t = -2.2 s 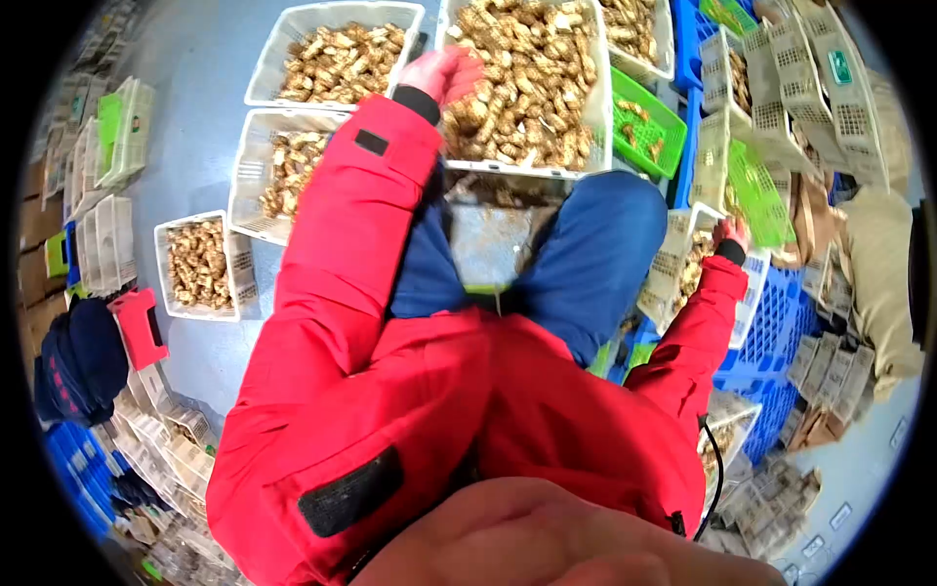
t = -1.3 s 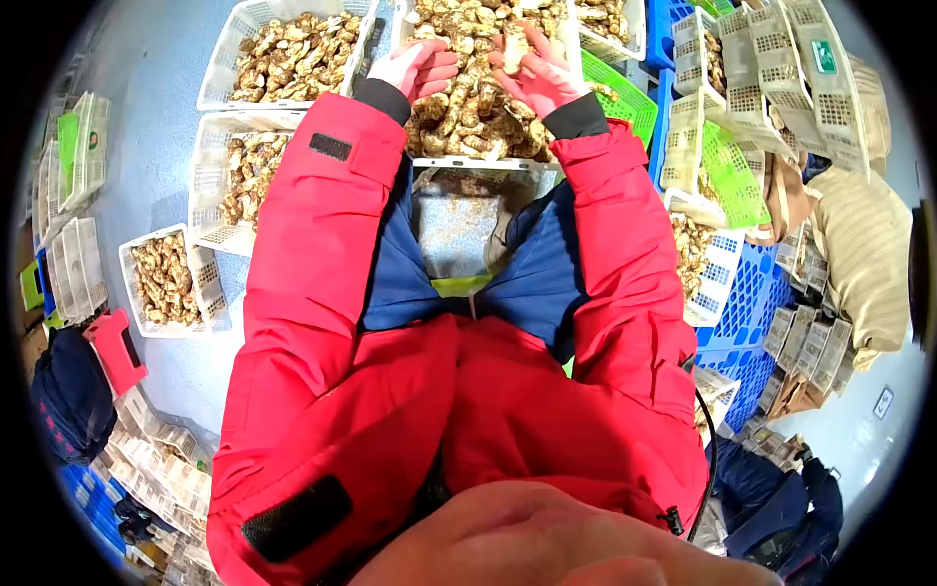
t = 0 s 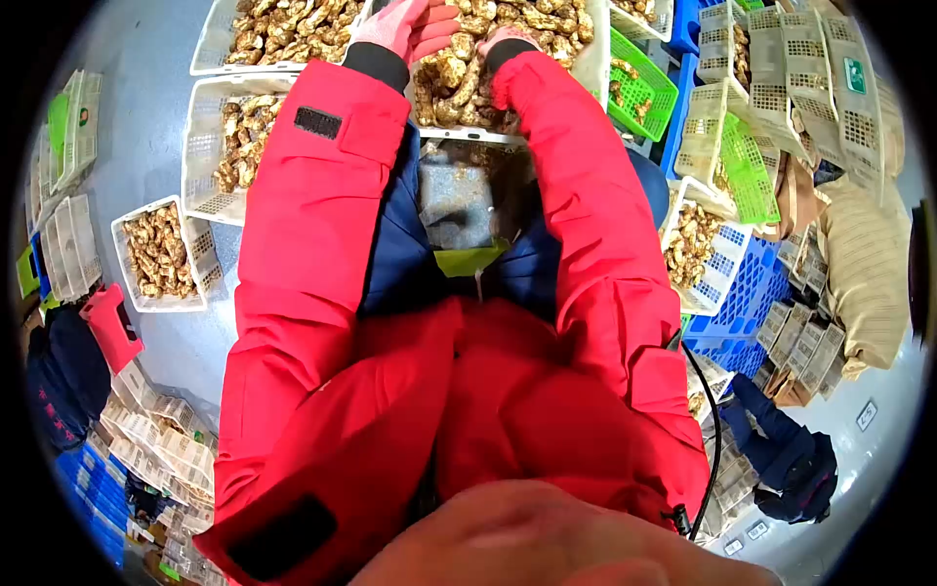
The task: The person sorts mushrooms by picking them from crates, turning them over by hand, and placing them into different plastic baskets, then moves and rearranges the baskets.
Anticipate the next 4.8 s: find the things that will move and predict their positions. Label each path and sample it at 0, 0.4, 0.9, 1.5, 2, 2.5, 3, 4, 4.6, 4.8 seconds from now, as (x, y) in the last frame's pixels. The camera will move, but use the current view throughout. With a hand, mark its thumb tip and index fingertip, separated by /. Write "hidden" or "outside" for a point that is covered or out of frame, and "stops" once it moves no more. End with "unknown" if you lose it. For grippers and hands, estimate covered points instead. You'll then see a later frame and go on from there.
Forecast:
small brown-capped mushroom: hidden (531, 35) (540, 30) (729, 131) hidden hidden hidden hidden hidden hidden
tan mottled mushroom: hidden hidden hidden hidden hidden (545, 18) (535, 23) (653, 69) hidden hidden
left hand: outside (503, 37)/(512, 52) (519, 47)/(522, 48) (452, 8)/(471, 9) outside (458, 4)/(474, 10) (477, 13)/(492, 30) (493, 32)/(491, 32) (487, 23)/(492, 27) (484, 22)/(490, 27)
right hand: (479, 43)/(500, 39) (567, 23)/(555, 9) (548, 39)/outside (719, 137)/(717, 122) (530, 34)/(537, 31) (571, 9)/(553, 3) (557, 29)/outside (663, 83)/(632, 58) (712, 235)/(715, 230) (715, 240)/(711, 225)

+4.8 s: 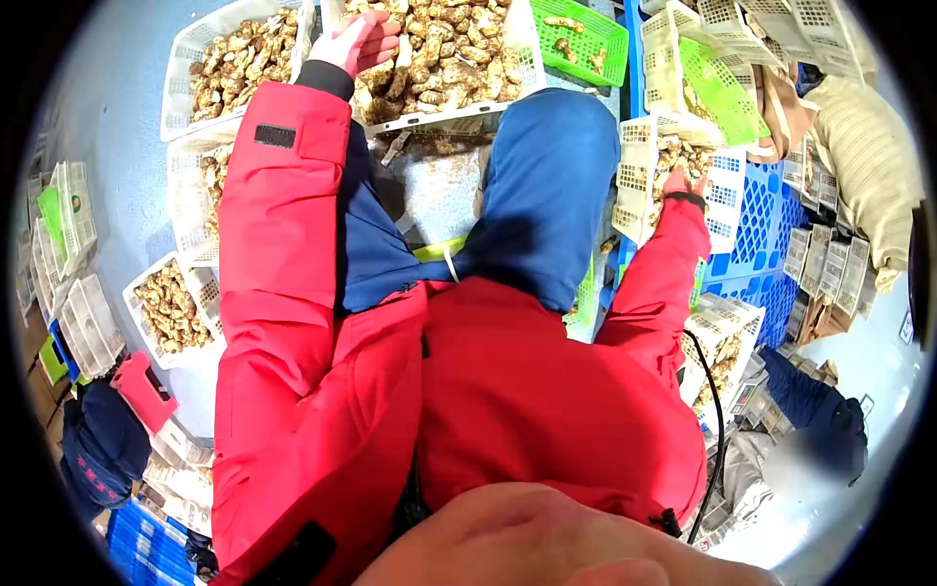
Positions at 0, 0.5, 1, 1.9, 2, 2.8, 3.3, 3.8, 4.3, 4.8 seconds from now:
curved tan mushroom: hidden hidden hidden hidden hidden hidden hidden hidden (485, 18) (510, 4)
left hand: (369, 13)/(384, 16) (387, 18)/(397, 23) (467, 17)/(475, 27) (384, 1)/(402, 5) (377, 3)/(395, 8) (393, 12)/(404, 21) (395, 10)/(409, 17) (388, 13)/(403, 20) (396, 16)/(406, 24) (398, 17)/(408, 26)
right hand: (704, 167)/(696, 152) (494, 60)/(501, 53) (509, 7)/outside (502, 52)/(498, 39) (472, 52)/(476, 43) (557, 27)/(541, 10) (584, 235)/(584, 225) (526, 38)/(527, 31) (487, 12)/(495, 5) (524, 4)/outside

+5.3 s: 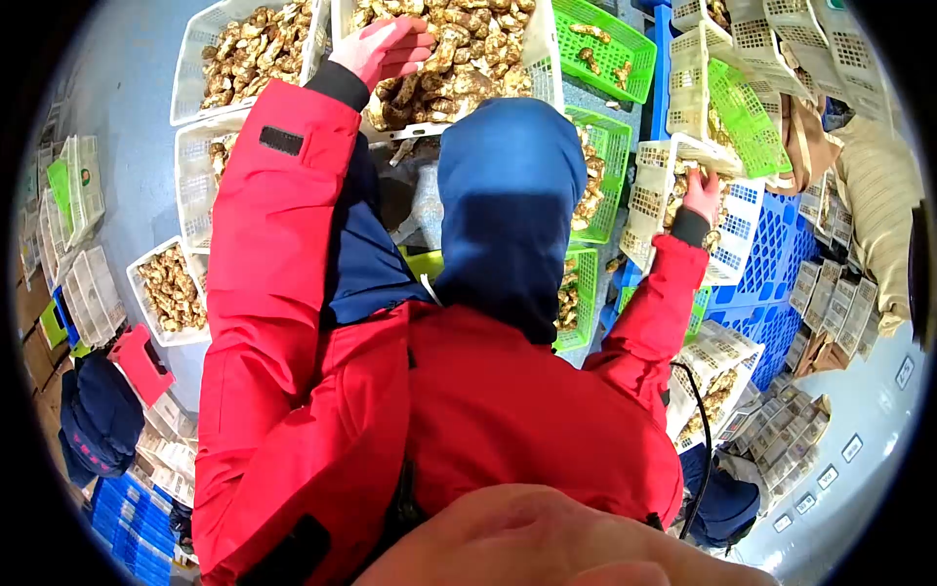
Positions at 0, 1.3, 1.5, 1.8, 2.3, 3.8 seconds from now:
left hand: (401, 20)/(420, 28) (400, 26)/(415, 33) (405, 27)/(422, 33) (406, 30)/(421, 34) (434, 42)/(427, 6) (437, 38)/(446, 40)
right hand: (685, 164)/(698, 159) (589, 181)/(591, 165) (583, 261)/(591, 250) (532, 51)/(529, 39) (506, 15)/(487, 9) (557, 35)/(547, 11)

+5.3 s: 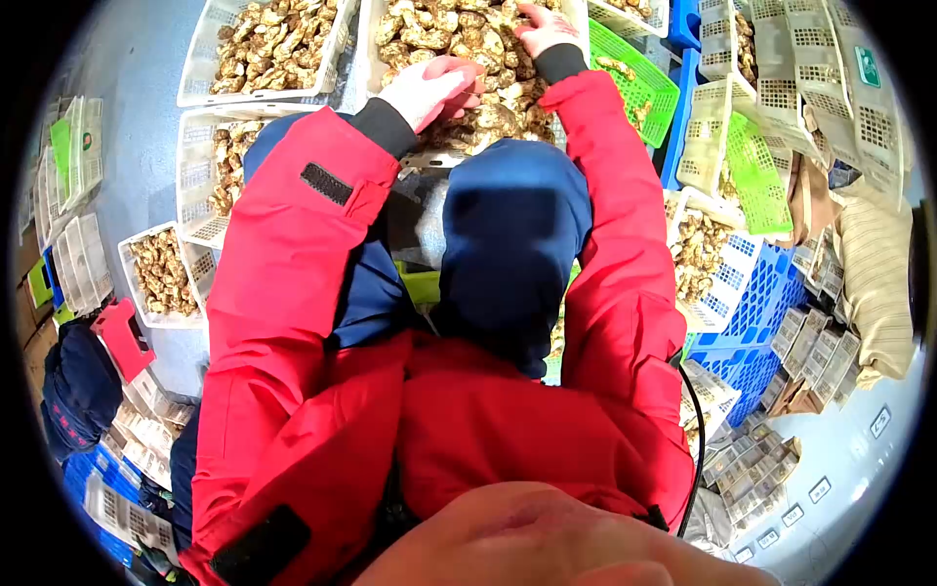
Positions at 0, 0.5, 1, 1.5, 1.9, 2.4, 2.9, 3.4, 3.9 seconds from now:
short cream-stemmed mushroom: hidden (560, 59) (474, 47) hidden hidden hidden hidden hidden hidden
large thick-stemmed mushroom: hidden hidden hidden hidden (518, 29) (489, 58) hidden hidden hidden
small brown-capped mushroom: hidden hidden hidden hidden hidden hidden hidden (556, 19) (475, 17)
left hand: (468, 68)/(477, 71) (476, 84)/(482, 87) (488, 75)/(483, 63) (362, 10)/(395, 8) (444, 52)/(445, 15) (461, 76)/(454, 47) (243, 16)/(270, 13) (418, 20)/(447, 34) (460, 43)/(475, 46)
right hand: (528, 31)/(525, 7) (578, 54)/(566, 24) (516, 41)/(501, 30) (512, 44)/(534, 26) (542, 36)/(534, 30) (531, 20)/(511, 32) (546, 25)/(561, 11) (556, 4)/outside (493, 14)/outside

